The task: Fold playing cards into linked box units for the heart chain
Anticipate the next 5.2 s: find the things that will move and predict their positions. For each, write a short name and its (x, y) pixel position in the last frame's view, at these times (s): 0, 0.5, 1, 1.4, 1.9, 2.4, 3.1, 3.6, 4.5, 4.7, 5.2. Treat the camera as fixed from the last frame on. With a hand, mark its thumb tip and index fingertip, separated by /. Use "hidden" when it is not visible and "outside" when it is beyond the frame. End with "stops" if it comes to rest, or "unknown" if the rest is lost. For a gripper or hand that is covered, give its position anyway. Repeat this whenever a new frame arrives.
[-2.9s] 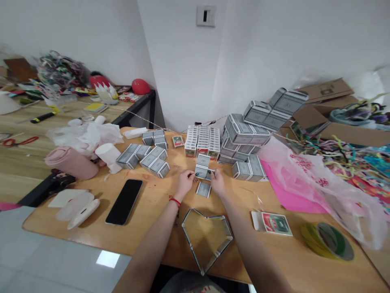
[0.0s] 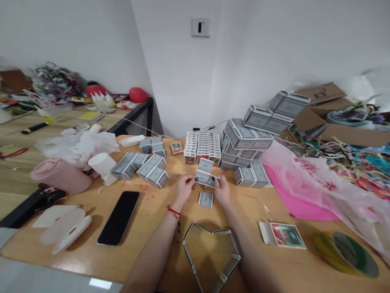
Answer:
linked grey folded playing cards: (205, 174) (205, 175) (206, 175) (205, 175) (200, 178) (197, 175) (197, 174) (200, 176) stops
single grey folded playing card: (206, 199) (206, 199) (206, 199) (206, 199) (206, 199) (210, 191) (215, 180) (217, 180) (211, 185) stops
right hand: (214, 178)/(215, 181) (212, 179)/(212, 181) (211, 180)/(211, 179) (210, 180)/(211, 179) (208, 187)/(208, 182) unknown

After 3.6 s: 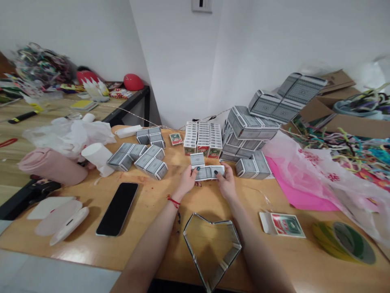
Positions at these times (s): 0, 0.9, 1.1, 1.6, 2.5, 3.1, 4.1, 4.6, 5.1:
linked grey folded playing cards: (200, 168) (202, 172) (202, 170) (202, 169) (203, 170) (200, 170) (211, 174) (210, 178) (208, 178)
single grey folded playing card: (218, 171) (212, 176) (211, 175) (212, 174) (211, 174) (213, 169) (220, 165) (214, 167) (213, 167)
right hand: (217, 173)/(221, 164) (214, 176)/(211, 170) (213, 175)/(211, 169) (212, 175)/(211, 169) (210, 176)/(209, 167) (214, 174)/(220, 161) (217, 170)/(218, 167) (212, 174)/(212, 170) (211, 175)/(211, 170)

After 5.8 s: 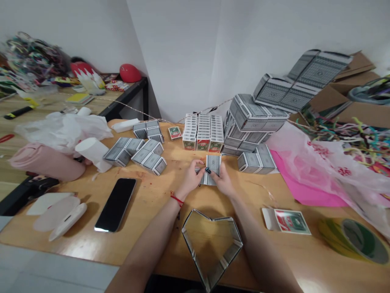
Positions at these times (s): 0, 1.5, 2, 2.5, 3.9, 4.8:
linked grey folded playing cards: (210, 173) (218, 162) stops
single grey folded playing card: (214, 163) (229, 156) (227, 161) stops
heart-shaped playing card frame: (211, 245) (203, 216) (197, 181) (200, 187) (204, 187) (205, 193)
left hand: (204, 170)/(203, 165) (199, 192)/(206, 194) (181, 169)/(188, 162) (186, 167)/(196, 166) (197, 172)/(200, 170) (203, 184)/(204, 176)
right hand: (210, 172)/(213, 161) (224, 163)/(227, 159) (231, 168)/(236, 160) (214, 172)/(210, 163) (217, 175)/(213, 170) (211, 174)/(210, 171)

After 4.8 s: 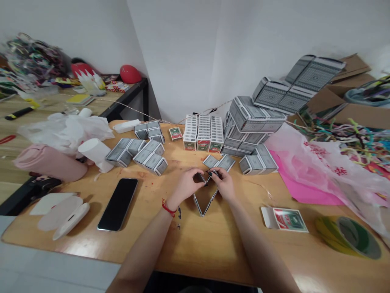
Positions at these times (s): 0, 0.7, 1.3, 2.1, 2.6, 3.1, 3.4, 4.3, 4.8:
heart-shaped playing card frame: (205, 192) (203, 193) (201, 191) (201, 193) (201, 193) (201, 193) (201, 195) (206, 209) (206, 209)
red and green playing card box: (175, 133) (175, 133) (175, 133) (175, 133) (176, 132) (176, 130) (196, 162) (208, 164) (214, 164)
left hand: (204, 184)/(205, 175) (201, 181)/(202, 174) (196, 171)/(199, 172) (181, 147)/(182, 146) unknown
right hand: (212, 174)/(211, 171) (211, 173)/(213, 172) (219, 171)/(211, 173) (233, 168)/(231, 166) (230, 174)/(227, 172) (226, 173)/(223, 172) (216, 174)/(213, 172) (215, 169)/(215, 166) (217, 167)/(216, 168)

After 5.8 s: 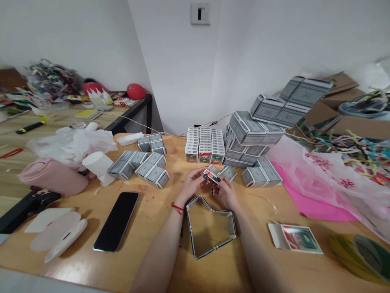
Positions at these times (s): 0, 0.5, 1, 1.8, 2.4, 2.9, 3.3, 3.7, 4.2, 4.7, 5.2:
red and green playing card box: (212, 177) (211, 178) (214, 177) (214, 177) (214, 176) (214, 176) (215, 176) (215, 176) (217, 176) (223, 175) (220, 178)
left hand: (206, 177)/(208, 168) (205, 177)/(207, 172) (203, 179)/(205, 174) (203, 180)/(205, 174) (204, 178)/(205, 173) (203, 178)/(206, 173) (205, 176)/(207, 170) (206, 177)/(207, 169) (206, 179)/(207, 168) (198, 174)/(198, 168) (203, 179)/(208, 180)
right hand: (218, 181)/(218, 179) (218, 181)/(218, 180) (213, 185)/(218, 179) (212, 185)/(219, 177) (212, 185)/(219, 177) (213, 184)/(219, 178) (214, 182)/(220, 178) (216, 181)/(218, 179) (227, 177)/(214, 180) (235, 175)/(221, 178) (229, 176)/(218, 179)

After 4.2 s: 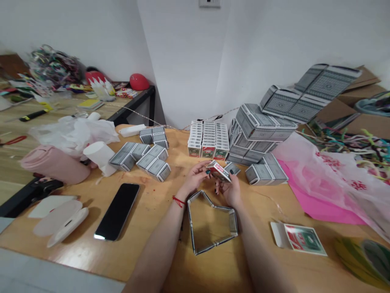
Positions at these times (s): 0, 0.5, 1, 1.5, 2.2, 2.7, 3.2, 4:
red and green playing card box: (220, 172) (227, 170) (223, 173) (208, 177) (209, 174) (211, 174) (210, 177) (214, 182)
left hand: (209, 175)/(210, 163) (200, 169)/(201, 162) (206, 174)/(211, 175) (200, 167)/(206, 165) (193, 163)/(193, 159) (195, 166)/(194, 165) (198, 170)/(201, 173) (193, 169)/(198, 171)
right hand: (230, 173)/(217, 176) (239, 171)/(224, 174) (233, 172)/(221, 174) (216, 179)/(215, 179) (215, 178)/(216, 176) (218, 176)/(218, 176) (214, 178)/(217, 176) (223, 178)/(220, 179)

